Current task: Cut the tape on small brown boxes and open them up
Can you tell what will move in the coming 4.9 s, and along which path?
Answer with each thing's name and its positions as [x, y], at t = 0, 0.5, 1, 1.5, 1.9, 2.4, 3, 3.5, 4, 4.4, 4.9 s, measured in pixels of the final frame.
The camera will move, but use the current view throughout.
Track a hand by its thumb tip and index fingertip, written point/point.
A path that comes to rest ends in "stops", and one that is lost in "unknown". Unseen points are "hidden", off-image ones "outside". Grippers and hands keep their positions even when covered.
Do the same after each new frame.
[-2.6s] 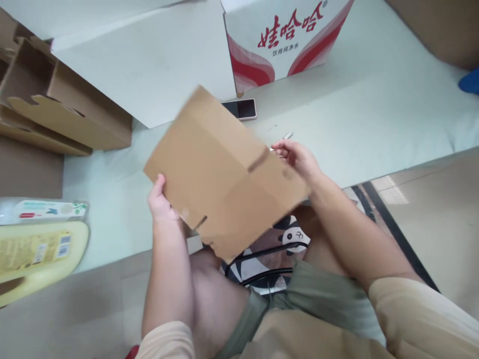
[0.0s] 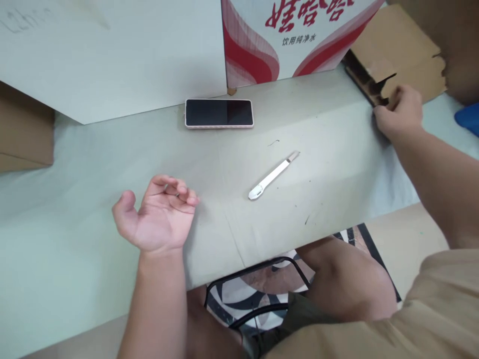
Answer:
small brown cardboard box: [397, 55] [386, 62] [350, 52] [350, 52] hidden hidden hidden hidden hidden hidden hidden
small brown cardboard box: [25, 128] [25, 128] [25, 128] [25, 128] outside [200, 196] [190, 220] [202, 216] [208, 212] [207, 219] [170, 174]
left hand: [120, 181]/[165, 186] [125, 179]/[166, 186] [56, 207]/[116, 209] outside outside unknown
right hand: [376, 110]/[382, 95] [381, 43]/[364, 53] [343, 84]/[338, 85] [28, 151]/outside outside [284, 291]/[237, 214] [283, 240]/[270, 212] [281, 247]/[261, 227] [281, 247]/[263, 225] [315, 283]/[259, 256] [268, 229]/[239, 196]

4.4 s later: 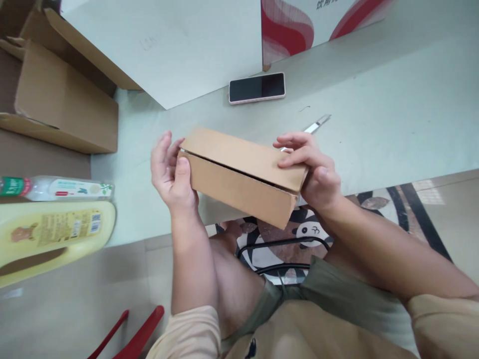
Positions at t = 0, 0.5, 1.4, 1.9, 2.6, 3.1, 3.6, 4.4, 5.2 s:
small brown cardboard box: [241, 176] [215, 140] [240, 132] [235, 167] [244, 171] [268, 169] [268, 168] [268, 171] [241, 158]
white utility knife: [313, 128] [313, 128] [313, 128] [313, 128] [296, 139] [349, 102] [274, 173] [346, 149] [322, 122]
left hand: [187, 159]/[178, 142] [166, 142]/[179, 134] [236, 173]/[233, 182] [176, 165]/[172, 144] [186, 165]/[184, 144] [202, 164]/[204, 143] [205, 164]/[210, 144] [202, 163]/[205, 144] [193, 151]/[197, 147]
right hand: [313, 170]/[278, 170] [286, 156]/[266, 140] [284, 154]/[266, 145] [270, 176]/[249, 170] [296, 158]/[299, 142] [320, 120]/[300, 107] [249, 191]/[237, 174] [282, 178]/[273, 153] [289, 149]/[289, 154]

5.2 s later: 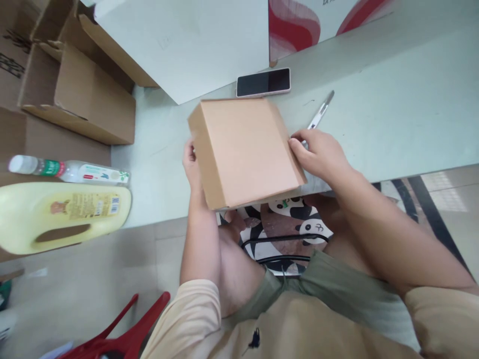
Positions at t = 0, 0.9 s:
small brown cardboard box: [245, 152] [249, 131]
right hand: [290, 140]/[291, 146] [289, 158]/[284, 126]

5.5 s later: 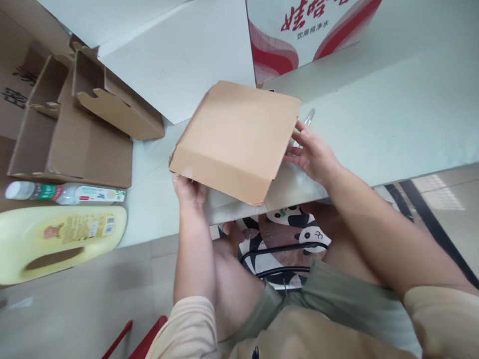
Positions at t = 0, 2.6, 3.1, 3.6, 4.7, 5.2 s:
small brown cardboard box: [236, 142] [261, 138] [252, 144] [214, 153] [252, 151] outside
right hand: [298, 128]/[287, 121] [299, 146]/[298, 139] [291, 140]/[282, 125] [248, 183]/[243, 158] [302, 159]/[303, 156] outside

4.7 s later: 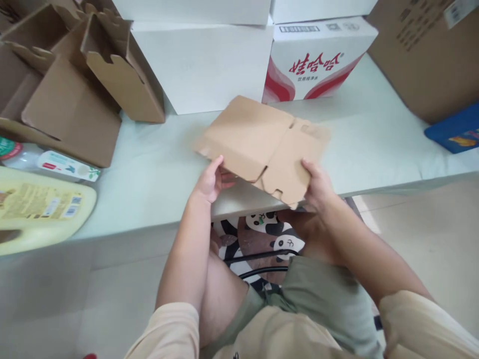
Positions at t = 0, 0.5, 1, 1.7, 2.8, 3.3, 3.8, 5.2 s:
small brown cardboard box: [262, 150] [429, 107] hidden hidden hidden hidden hidden hidden
small brown cardboard box: [127, 75] [127, 75] [127, 75] [127, 75] [245, 150] [224, 159] [231, 167] [239, 140]
left hand: [224, 155]/[230, 158] [233, 153]/[245, 157] [229, 150]/[242, 155] [160, 153]/[186, 151] [153, 160]/[175, 151] [175, 145]/[193, 155] [203, 142]/[200, 137] [210, 147]/[228, 159]
right hand: [303, 160]/[299, 161] [422, 129]/[427, 139] [343, 131]/[338, 150] [196, 125]/[203, 131] [271, 160]/[274, 134] [271, 163]/[275, 140] [287, 168]/[280, 159] [273, 177]/[272, 146]

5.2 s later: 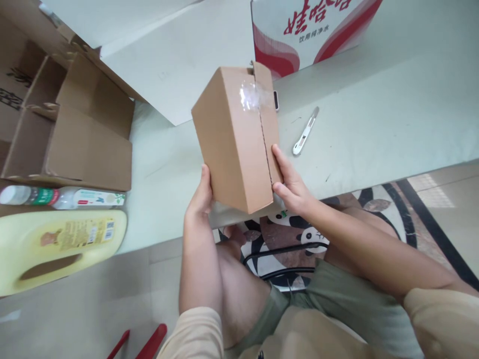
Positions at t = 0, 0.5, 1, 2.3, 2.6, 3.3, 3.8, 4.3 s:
small brown cardboard box: [238, 138] [254, 151] [226, 183] [243, 189] [243, 192] [238, 194] [243, 189] [241, 190]
white utility knife: [305, 132] [305, 132] [305, 132] [320, 114] [304, 136] [268, 189] [328, 168] [263, 185]
left hand: [201, 160]/[227, 165] [239, 178]/[238, 196] [188, 173]/[185, 154] [207, 171]/[208, 156] [213, 173]/[215, 157] [213, 174]/[216, 159] [209, 172]/[210, 157] [210, 172]/[211, 156]
right hand: [272, 187]/[267, 147] [289, 173]/[277, 152] [259, 205]/[245, 184] [287, 126]/[280, 119] unknown

